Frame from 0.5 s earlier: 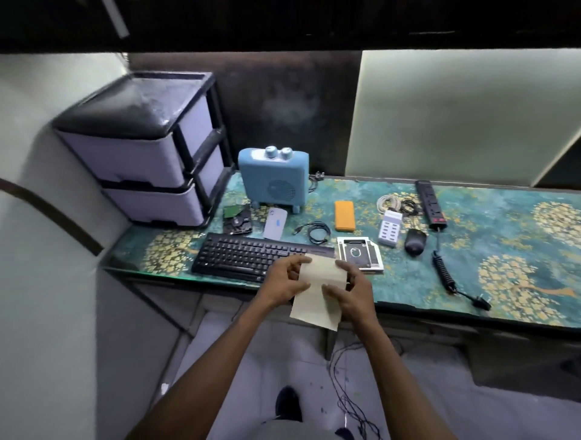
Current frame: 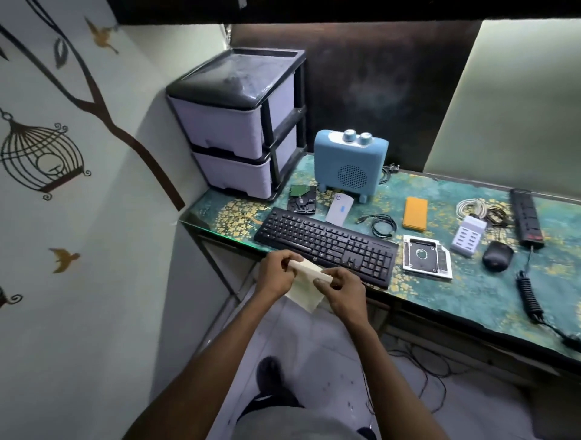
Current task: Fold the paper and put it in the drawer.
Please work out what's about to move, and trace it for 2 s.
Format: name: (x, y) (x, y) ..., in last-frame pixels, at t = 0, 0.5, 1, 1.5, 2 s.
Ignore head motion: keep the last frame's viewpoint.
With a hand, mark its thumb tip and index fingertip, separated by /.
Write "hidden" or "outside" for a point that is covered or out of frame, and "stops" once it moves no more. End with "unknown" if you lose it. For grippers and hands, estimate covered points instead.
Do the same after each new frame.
cream paper sheet: (307, 282) (268, 248) (250, 215) (229, 137) (184, 99)
lavender plastic drawer: (222, 129) (222, 129) (222, 129) (221, 129) (206, 156)
left hand: (293, 275)/(303, 263) (259, 258)/(260, 252) (244, 218)/(240, 207) (204, 124)/(216, 140) (171, 157)/(190, 156)
right hand: (315, 283)/(321, 277) (275, 245)/(280, 248) (247, 218)/(260, 220) (234, 143)/(242, 145) (201, 92)/(199, 100)

